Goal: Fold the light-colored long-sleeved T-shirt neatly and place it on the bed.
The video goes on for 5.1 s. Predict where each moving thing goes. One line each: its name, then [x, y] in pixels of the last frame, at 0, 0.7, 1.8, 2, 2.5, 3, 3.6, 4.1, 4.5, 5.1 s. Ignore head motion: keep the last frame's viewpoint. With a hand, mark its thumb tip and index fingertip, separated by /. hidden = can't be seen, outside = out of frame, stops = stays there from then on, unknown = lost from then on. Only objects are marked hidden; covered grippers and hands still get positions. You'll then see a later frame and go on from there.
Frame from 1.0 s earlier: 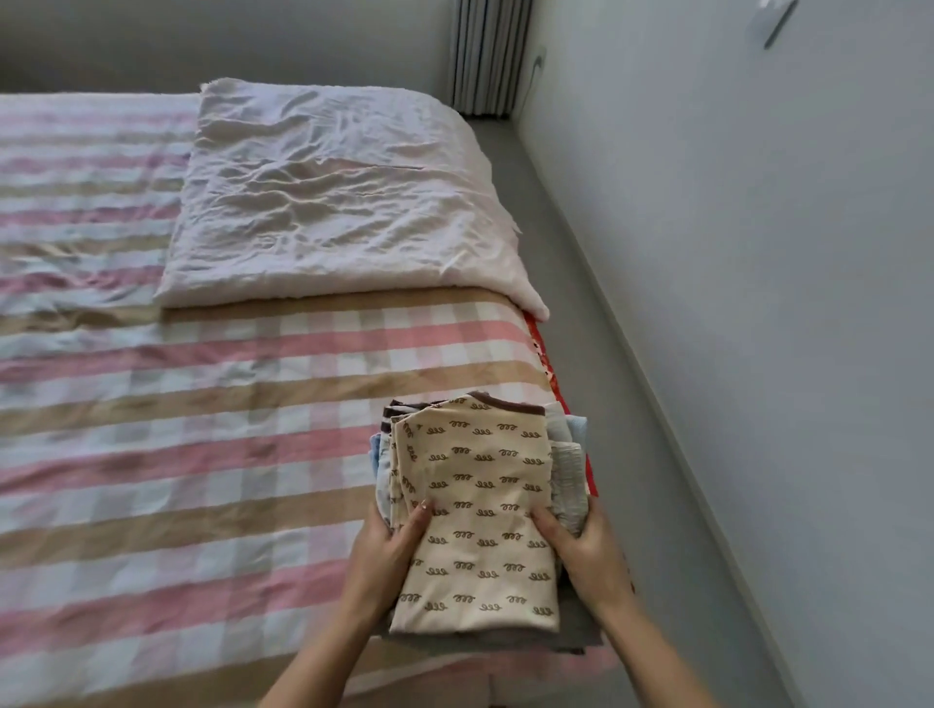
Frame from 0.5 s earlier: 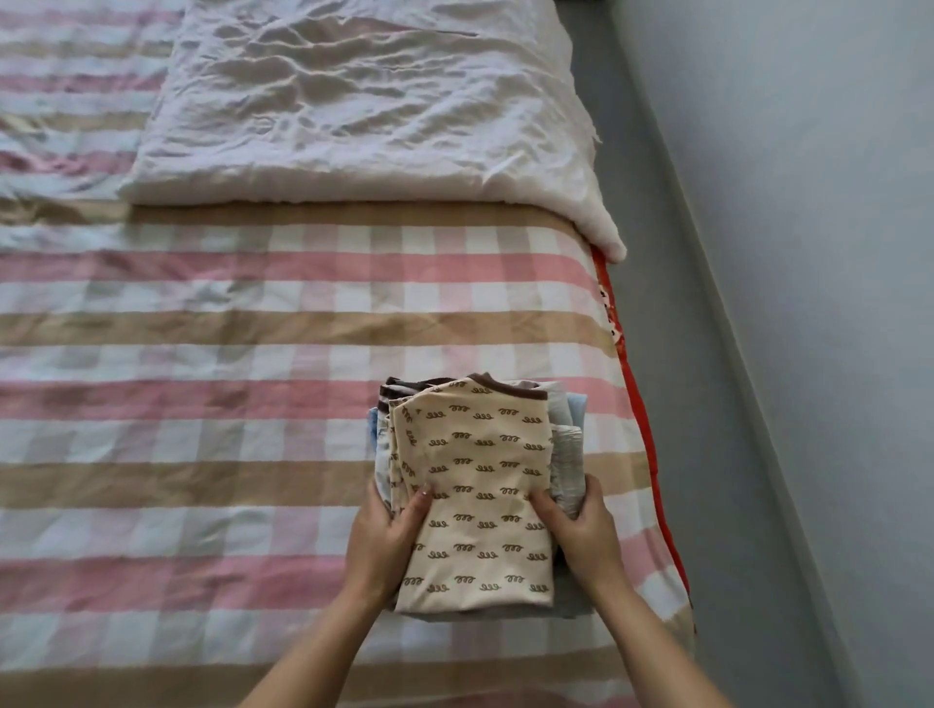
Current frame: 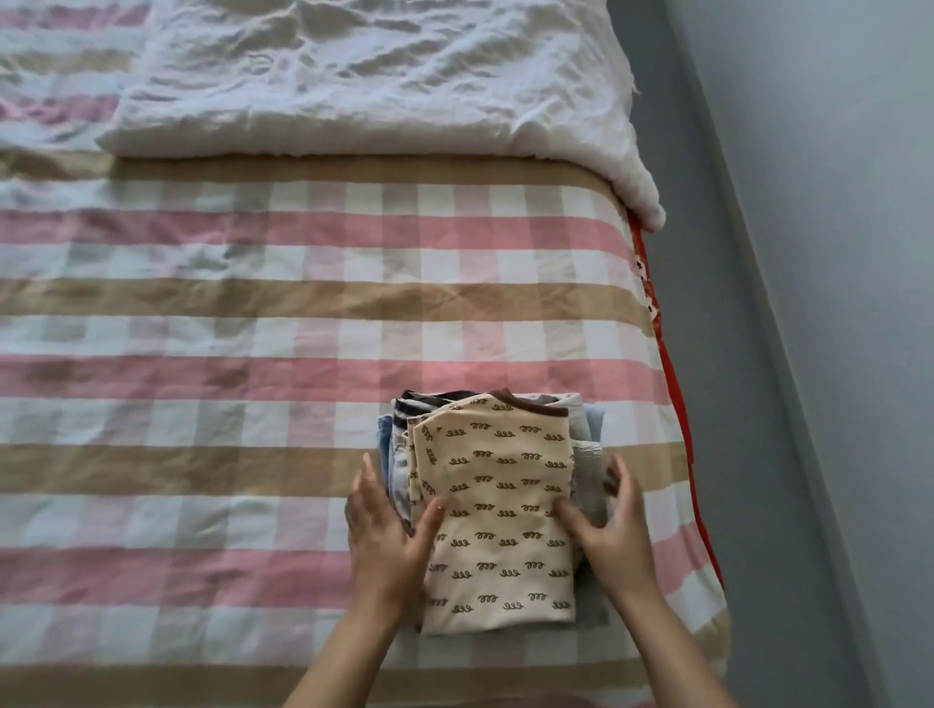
stack of folded clothes with cream patterned shirt on top: [493, 511] [503, 462] stops
left hand: [449, 496]/[380, 453] [434, 505]/[434, 456] outside outside outside outside outside outside outside outside
right hand: [559, 490]/[600, 454] [537, 484]/[531, 436] outside outside outside outside outside outside outside outside

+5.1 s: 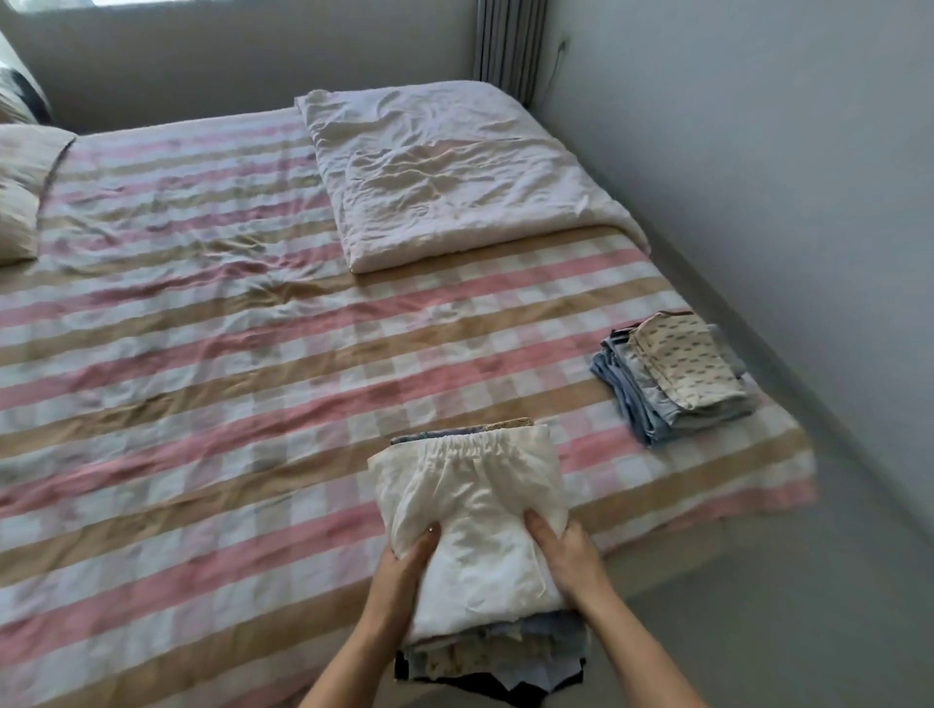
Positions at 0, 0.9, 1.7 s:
stack of folded clothes with white shorts on top: [479, 547] [578, 416] [542, 415]
left hand: [438, 531]/[441, 525] [546, 403]/[541, 401] [524, 398]/[513, 398]
right hand: [525, 509]/[534, 527] [612, 378]/[615, 395] [574, 387]/[576, 397]

